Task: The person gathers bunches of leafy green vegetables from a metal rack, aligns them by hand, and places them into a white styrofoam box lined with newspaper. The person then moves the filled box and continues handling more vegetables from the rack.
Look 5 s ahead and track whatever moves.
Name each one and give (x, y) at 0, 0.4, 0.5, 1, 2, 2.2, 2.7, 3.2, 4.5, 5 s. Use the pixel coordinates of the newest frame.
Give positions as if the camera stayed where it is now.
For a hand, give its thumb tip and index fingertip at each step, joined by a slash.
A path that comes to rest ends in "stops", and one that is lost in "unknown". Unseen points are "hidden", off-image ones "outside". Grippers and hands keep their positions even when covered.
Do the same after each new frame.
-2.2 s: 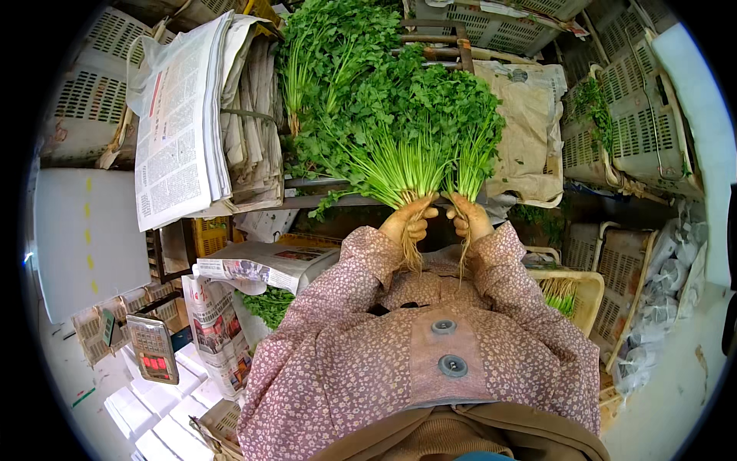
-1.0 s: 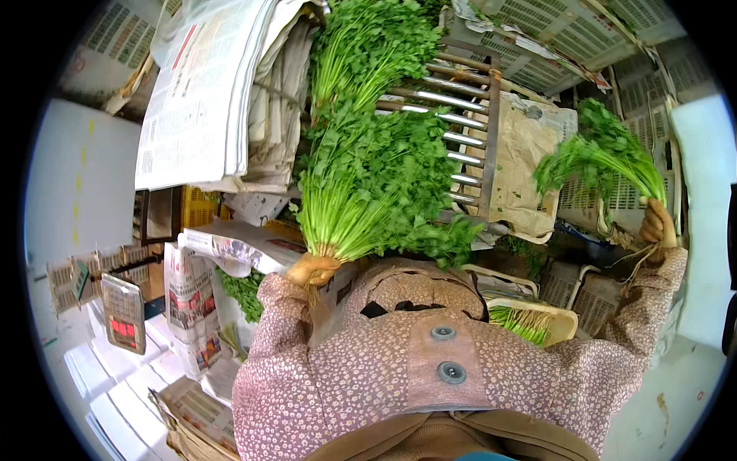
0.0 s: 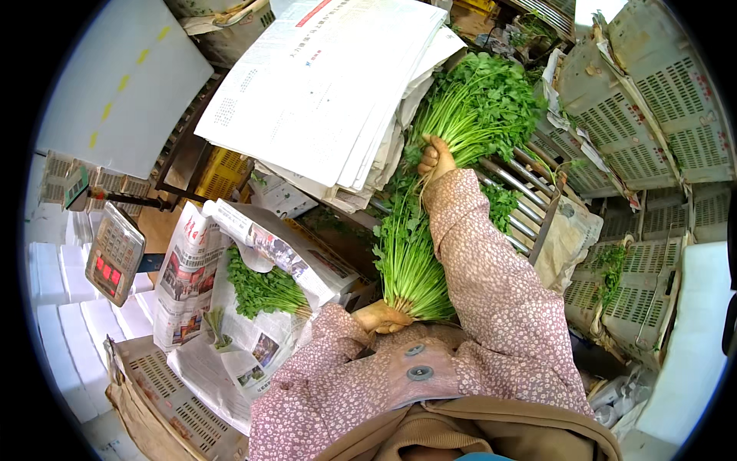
large cilantro bunch: (412, 256) (429, 252) (438, 248) (437, 263) (441, 263) (439, 259) (463, 255) (622, 181) (478, 219) (457, 211)
loose cilantro stalk: (550, 169) (550, 169) (550, 169) (564, 184) (510, 177) (511, 176) (487, 140) hidden hidden hidden
left hand: (411, 320)/(405, 323) (407, 318)/(403, 321) (405, 317)/(398, 321) (408, 329)/(410, 330) (418, 331)/(424, 328) (420, 332)/(425, 330) (469, 336)/(466, 327) (588, 238)/(574, 255) (453, 261)/(471, 274) (455, 260)/(467, 263)
right hand: (436, 135)/(426, 135) (477, 173)/(474, 172) (523, 172)/(526, 167) (586, 209)/(586, 209) (578, 216)/(576, 215) (511, 168)/(505, 174) (491, 123)/(500, 121) (693, 260)/(681, 233) (483, 281)/(471, 281) (474, 259)/(478, 259)

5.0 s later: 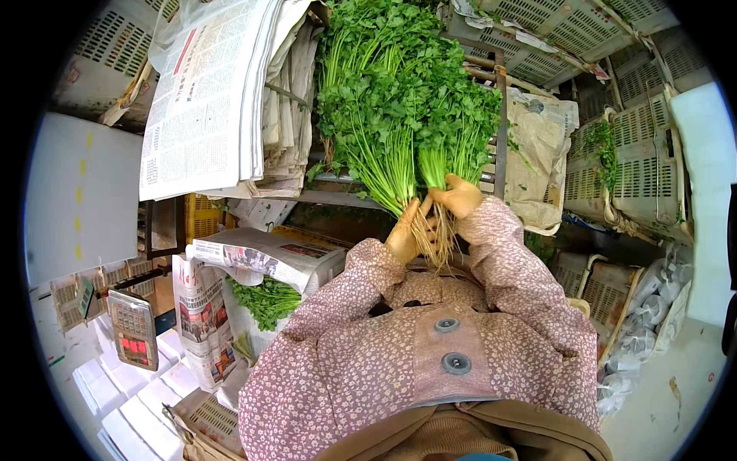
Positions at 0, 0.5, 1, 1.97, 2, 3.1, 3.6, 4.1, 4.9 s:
large cilantro bunch: (397, 150) (393, 142) (394, 148) (408, 170) (401, 169) (425, 159) (432, 174) (430, 168) (425, 175)
small cilantro bunch: hidden (457, 142) (467, 145) outside outside (344, 85) stops
left hand: (413, 198)/(433, 196) (421, 201)/(438, 204) (440, 211)/(453, 217) (426, 251)/(428, 260) (427, 251)/(428, 259) (453, 235)/(453, 245) (447, 251)/(451, 260) (447, 244)/(457, 254) (429, 248)/(440, 257)
right hand: (434, 189)/(442, 188) (429, 199)/(451, 187) (474, 183)/(470, 189) outside outside (447, 220)/(437, 224) (456, 224)/(454, 235) (451, 230)/(443, 240) (440, 230)/(433, 225)

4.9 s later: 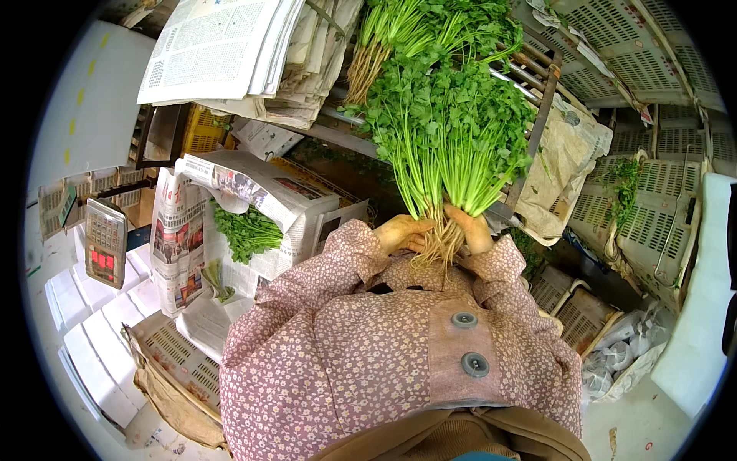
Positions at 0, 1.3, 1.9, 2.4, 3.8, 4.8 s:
left hand: (431, 220)/(438, 233) (446, 221)/(456, 233) (441, 227)/(447, 232) (440, 218)/(444, 220) (423, 236)/(424, 235) (423, 197)/(411, 201)
right hand: (448, 205)/(442, 198) (454, 212)/(453, 205) (457, 219)/(457, 211) (458, 217)/(460, 211) (413, 217)/(411, 208) (437, 222)/(418, 211)

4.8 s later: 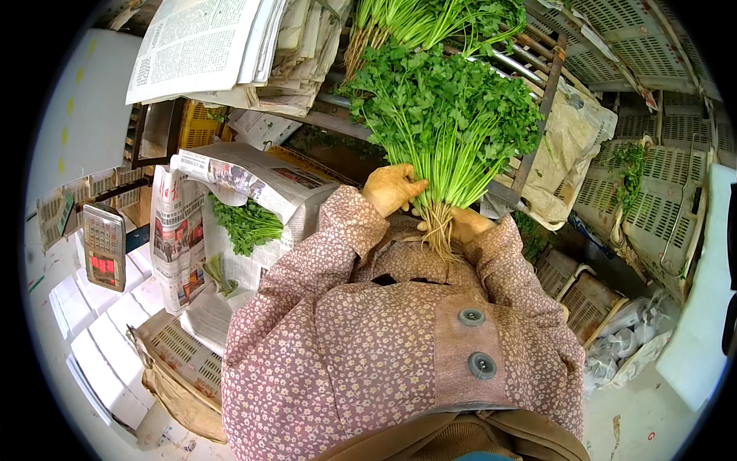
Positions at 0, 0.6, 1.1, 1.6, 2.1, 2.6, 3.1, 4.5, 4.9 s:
large cilantro bunch: (449, 138) (496, 134) (477, 161) (434, 154) (463, 151) (307, 239) (166, 310) (230, 240) (232, 246)
left hand: (427, 183)/(414, 187) (437, 193)/(456, 203) (447, 173)/(482, 203) (455, 202)/(463, 203) (492, 208)/(453, 165) (275, 235)/(278, 212) (269, 222)/(272, 220) (263, 215)/(265, 217) (256, 226)/(255, 230)
right hand: (441, 208)/(422, 197) (495, 200)/(476, 206) (426, 222)/(412, 230) (491, 188)/(483, 178) (486, 166)/(473, 161) (401, 189)/(376, 188) (196, 259)/(194, 237) (258, 215)/(253, 188) (269, 226)/(249, 213)

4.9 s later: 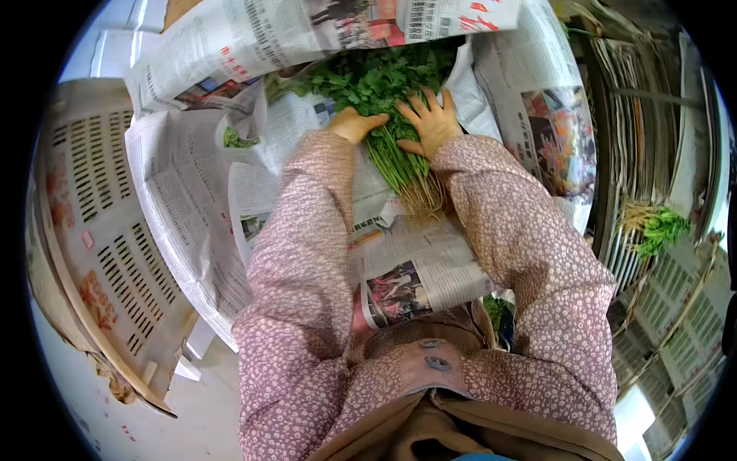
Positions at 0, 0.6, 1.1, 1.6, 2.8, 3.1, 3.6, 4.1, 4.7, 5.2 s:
large cilantro bunch: (397, 127) (552, 239) (552, 239) (552, 239) (552, 239) (552, 239) (552, 239) (552, 239) hidden hidden
left hand: (384, 120)/(359, 115) (409, 72)/(406, 53) (587, 233)/(596, 214) (504, 305)/(508, 308) (471, 289)/(479, 284) (476, 310)/(484, 306) (439, 300)/(443, 289) (405, 199)/(394, 188) (373, 202)/(349, 197) (372, 197)/(357, 193)
right hand: (403, 142)/(401, 101) (561, 325)/(571, 309) (426, 317)/(429, 327) (400, 377)/(388, 374) (399, 372)/(405, 387) (402, 365)/(401, 378) (406, 372)/(402, 383) (400, 389)/(407, 393) (397, 409)/(404, 408) (389, 422)/(396, 420)

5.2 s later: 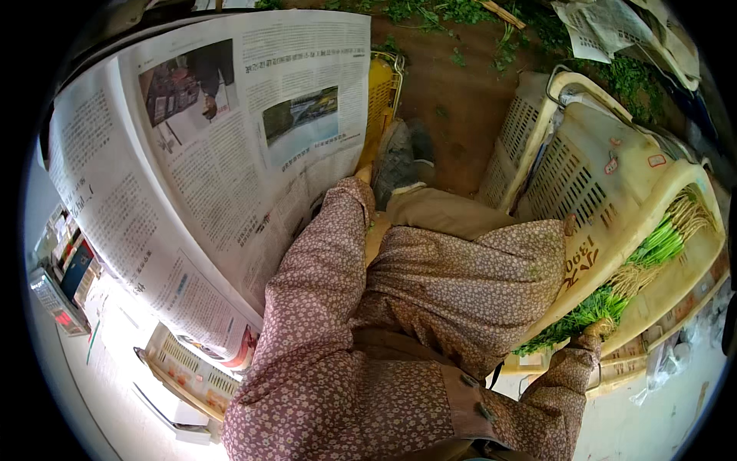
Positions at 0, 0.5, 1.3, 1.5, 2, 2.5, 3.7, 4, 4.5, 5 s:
thin cilantro sprig: hidden hidden hidden hidden hidden (657, 163) (604, 99) hidden hidden hidden
cilantro bunch with long pale roots: (582, 317) (582, 317) (582, 317) (582, 317) (582, 317) (582, 317) (582, 317) (582, 317) (582, 317) (581, 296)
left hand: (370, 175)/(362, 184) (369, 171)/(362, 178) (355, 23)/(365, 14) (390, 46)/(374, 38) (394, 136)/(396, 129) (640, 188)/(628, 143) (719, 235)/(712, 208) unknown
right hand: (608, 331)/(615, 324) (603, 330)/(611, 325) (601, 320)/(608, 313) (591, 315)/(601, 314) (583, 308)/(598, 301) (573, 287)/(588, 284) (576, 276)/(570, 281) (581, 287)/(573, 285) (576, 291)/(570, 290) (581, 286)/(574, 292)

